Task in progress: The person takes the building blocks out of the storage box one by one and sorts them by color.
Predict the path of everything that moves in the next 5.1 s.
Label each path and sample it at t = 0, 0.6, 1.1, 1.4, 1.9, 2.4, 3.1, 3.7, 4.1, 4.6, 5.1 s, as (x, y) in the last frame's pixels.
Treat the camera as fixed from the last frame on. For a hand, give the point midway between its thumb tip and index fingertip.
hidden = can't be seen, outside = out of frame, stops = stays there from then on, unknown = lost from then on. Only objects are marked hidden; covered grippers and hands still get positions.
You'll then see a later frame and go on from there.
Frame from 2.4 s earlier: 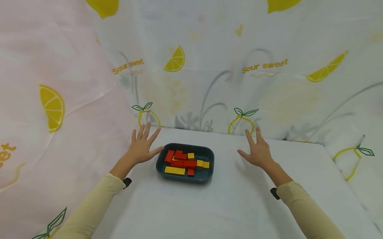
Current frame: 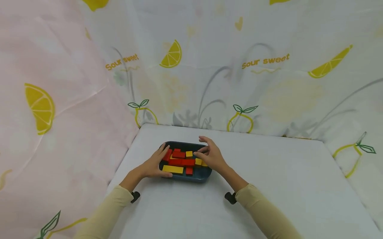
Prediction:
dark teal storage box: (186, 161) (186, 161) (186, 161) (186, 161) (186, 161) (186, 161) (186, 161) (186, 161) (184, 161) (173, 161) (171, 162)
red rectangular block: (188, 162) (188, 162) (188, 162) (188, 162) (187, 162) (187, 161) (182, 157) (181, 154) (191, 149) (210, 141) (209, 146)
right hand: (193, 146) (182, 152) (180, 155) (180, 158) (180, 164) (179, 163) (176, 158) (178, 154) (184, 150) (204, 142) (205, 147)

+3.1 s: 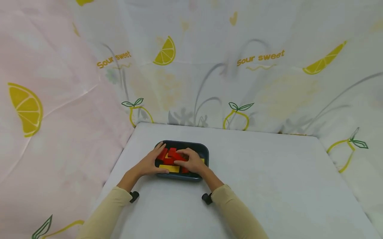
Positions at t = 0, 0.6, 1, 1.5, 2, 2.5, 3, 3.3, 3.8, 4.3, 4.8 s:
dark teal storage box: (181, 160) (181, 160) (180, 160) (169, 161) stops
red rectangular block: (178, 156) (177, 153) (187, 148) (206, 139) (206, 144) (204, 146) stops
left hand: (164, 158) (163, 157) (162, 158) (150, 158) stops
right hand: (172, 157) (174, 153) (180, 149) (200, 141) (202, 146) (200, 148) stops

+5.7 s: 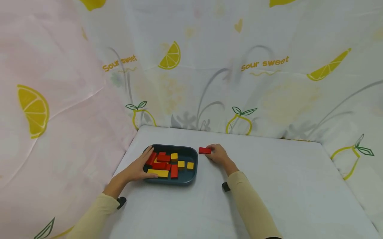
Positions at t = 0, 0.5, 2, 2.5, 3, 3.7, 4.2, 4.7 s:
right hand: (203, 152) (204, 151) (166, 146) (156, 154) (151, 161) (147, 160) stops

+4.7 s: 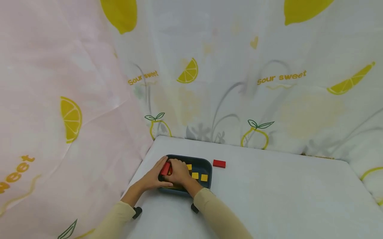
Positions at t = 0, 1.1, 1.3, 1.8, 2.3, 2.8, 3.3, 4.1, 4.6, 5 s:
red arch block: (166, 169) (169, 165) (169, 165) (171, 161) (171, 157) (178, 154) (191, 149) (224, 150) (236, 157) (237, 160)
right hand: (162, 169) (163, 166) (163, 166) (164, 164) (166, 159) (175, 156) (188, 151) (222, 153) (235, 160) (235, 164)

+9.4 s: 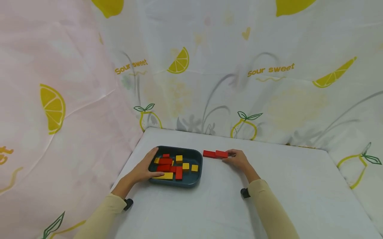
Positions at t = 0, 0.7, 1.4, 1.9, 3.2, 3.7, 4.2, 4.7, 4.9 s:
right hand: (221, 157) (220, 156) (221, 157) (221, 157) (203, 157) (184, 160) (166, 164) (162, 168) (160, 168)

